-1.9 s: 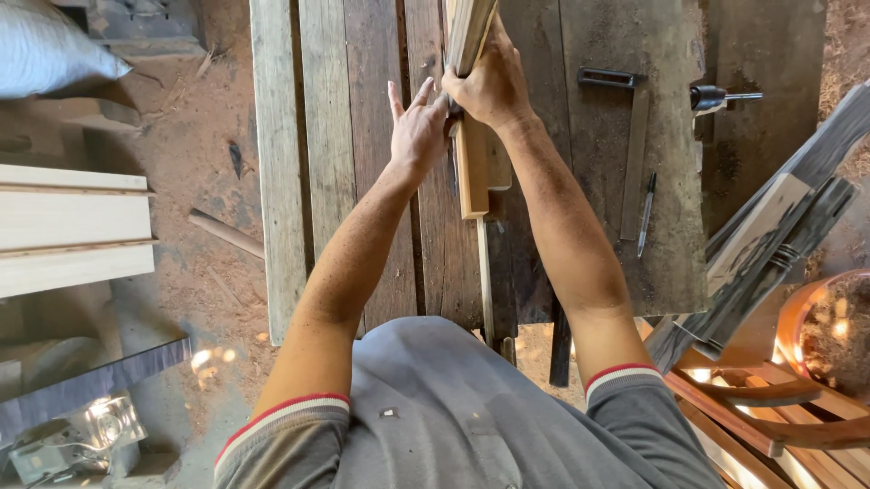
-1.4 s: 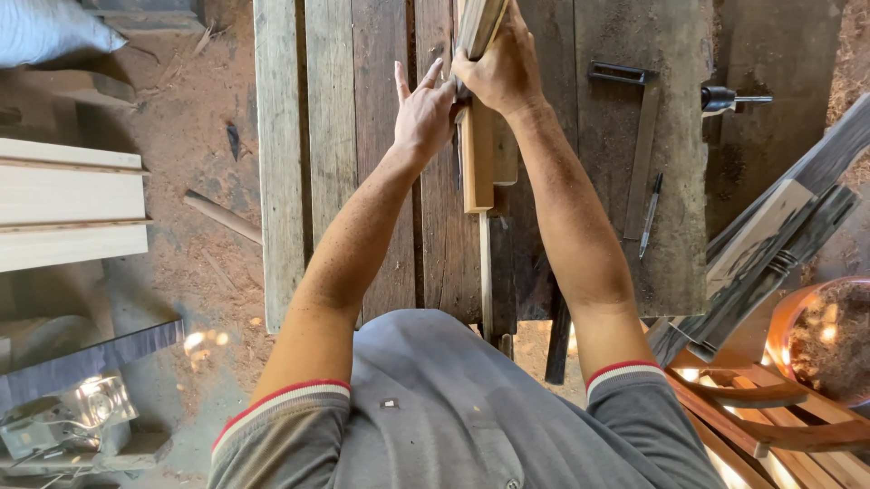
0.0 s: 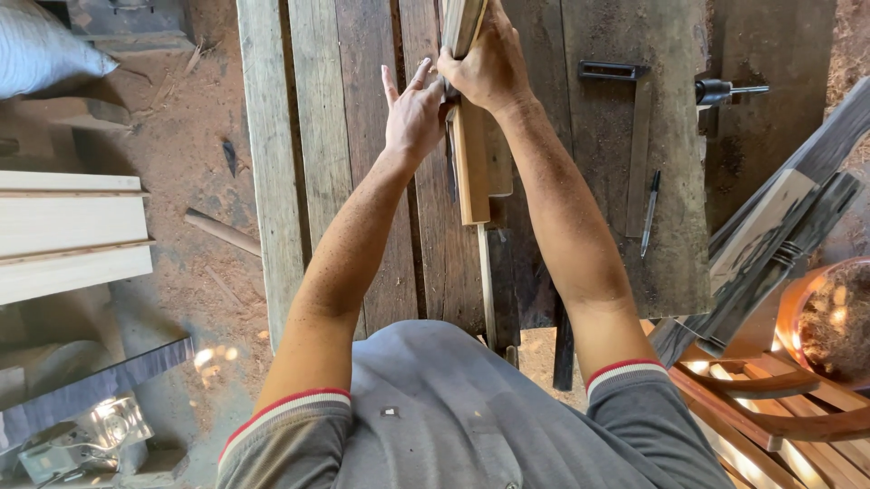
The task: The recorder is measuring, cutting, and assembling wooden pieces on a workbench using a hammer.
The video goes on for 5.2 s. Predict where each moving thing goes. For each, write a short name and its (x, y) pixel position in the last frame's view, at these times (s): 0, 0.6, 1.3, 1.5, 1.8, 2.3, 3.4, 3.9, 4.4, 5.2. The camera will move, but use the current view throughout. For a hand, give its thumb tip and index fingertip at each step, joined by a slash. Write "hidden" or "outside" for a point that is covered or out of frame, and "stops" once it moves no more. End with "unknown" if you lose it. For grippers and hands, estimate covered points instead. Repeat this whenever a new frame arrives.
wooden board with slotted ends: (461, 30) (463, 23) (461, 20) (462, 18) (461, 16) (460, 16) outside outside (492, 138) outside
left hand: (451, 104)/(448, 89) (452, 102)/(448, 87) (453, 98)/(452, 80) (453, 97)/(451, 82) (453, 94)/(452, 80) (454, 91)/(452, 79) (454, 65)/(453, 56) (461, 59)/(456, 49) (440, 36)/(461, 56) outside/(635, 449)
right hand: (446, 49)/outside (447, 44)/outside (447, 40)/outside (448, 38)/outside (447, 35)/outside (447, 34)/outside (453, 6)/outside outside (504, 129)/(519, 83) outside/(578, 476)

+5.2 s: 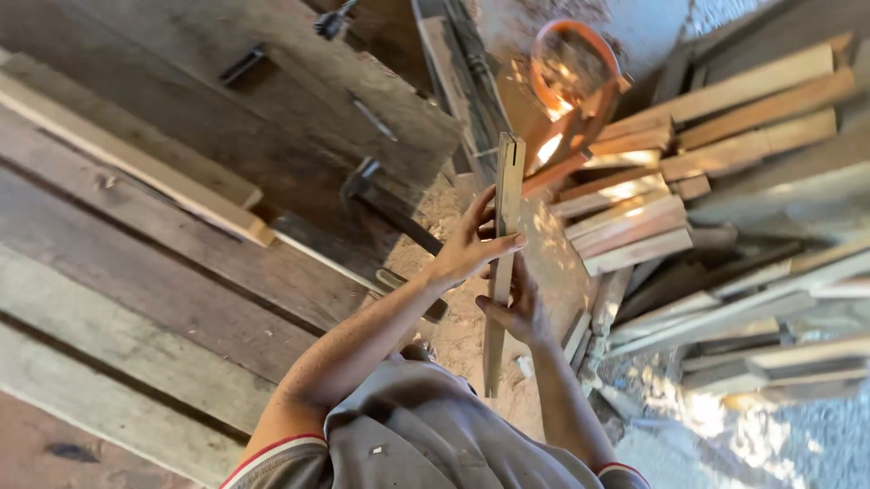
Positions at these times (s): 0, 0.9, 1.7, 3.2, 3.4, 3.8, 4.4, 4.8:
wooden board with slotted ends: (503, 255) (651, 347) (655, 350) (667, 343) (668, 342) (664, 347) stops
left hand: (520, 243)/(501, 184) (707, 351)/(714, 302) (708, 351)/(712, 309) (702, 335)/(678, 293) (698, 333)/(672, 295) (697, 333)/(674, 299) (694, 337)/(667, 300) (694, 338)/(667, 300)
right hand: (480, 300)/(503, 242) (627, 339)/(606, 323) (637, 349)/(607, 339) (639, 359)/(658, 343) (640, 364)/(674, 346) (632, 369)/(668, 351) stops

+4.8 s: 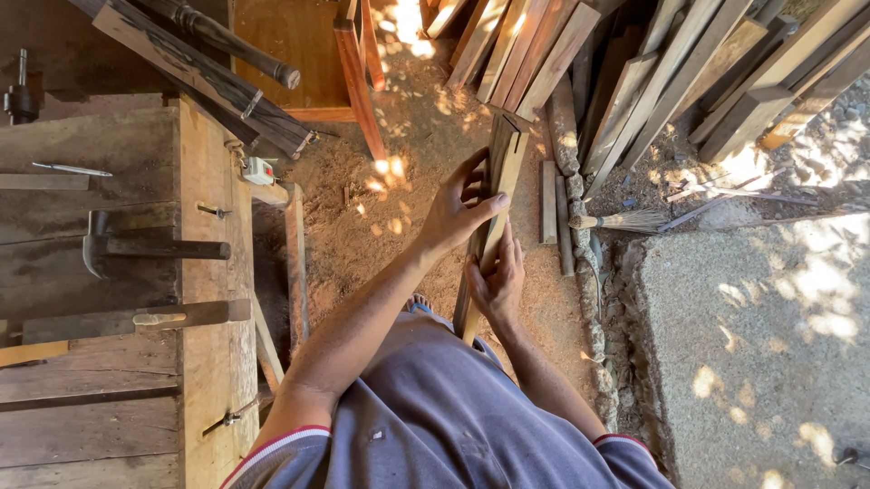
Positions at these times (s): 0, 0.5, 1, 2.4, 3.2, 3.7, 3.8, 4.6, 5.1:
wooden board with slotted ends: (491, 223) (469, 227) (461, 246) outside outside outside outside outside outside
left hand: (504, 201)/(484, 149) (475, 202)/(462, 149) (408, 303)/(402, 191) outside outside outside outside outside outside
right hand: (476, 260)/(511, 220) (455, 266)/(488, 219) (431, 279)/(435, 247) outside (38, 432)/(7, 420) outside outside outside (56, 472)/(48, 461)

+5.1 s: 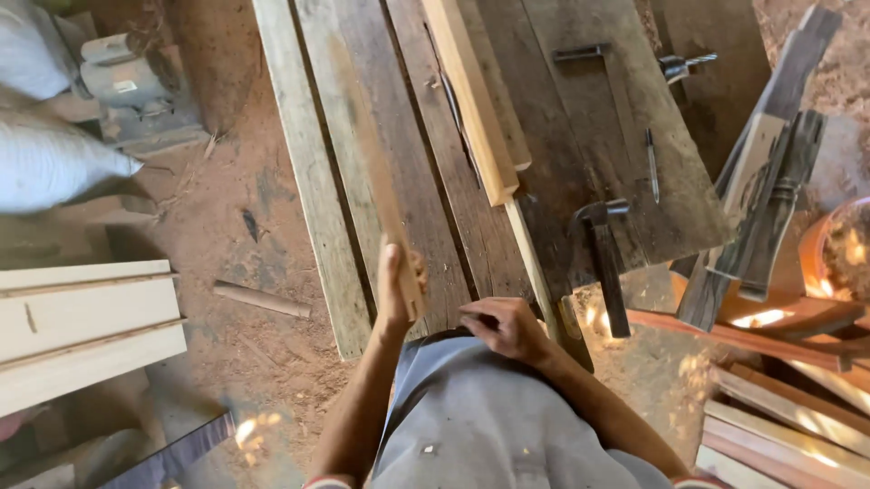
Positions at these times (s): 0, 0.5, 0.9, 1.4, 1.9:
wooden board with slotted ends: (377, 177) (610, 223) (781, 371) outside outside
left hand: (396, 247)/(402, 233) (566, 295)/(565, 263) (676, 415)/(676, 361) outside (840, 473)/(850, 441)
right hand: (466, 323)/(464, 310) (605, 366)/(605, 357) (734, 454)/(763, 430) outside outside

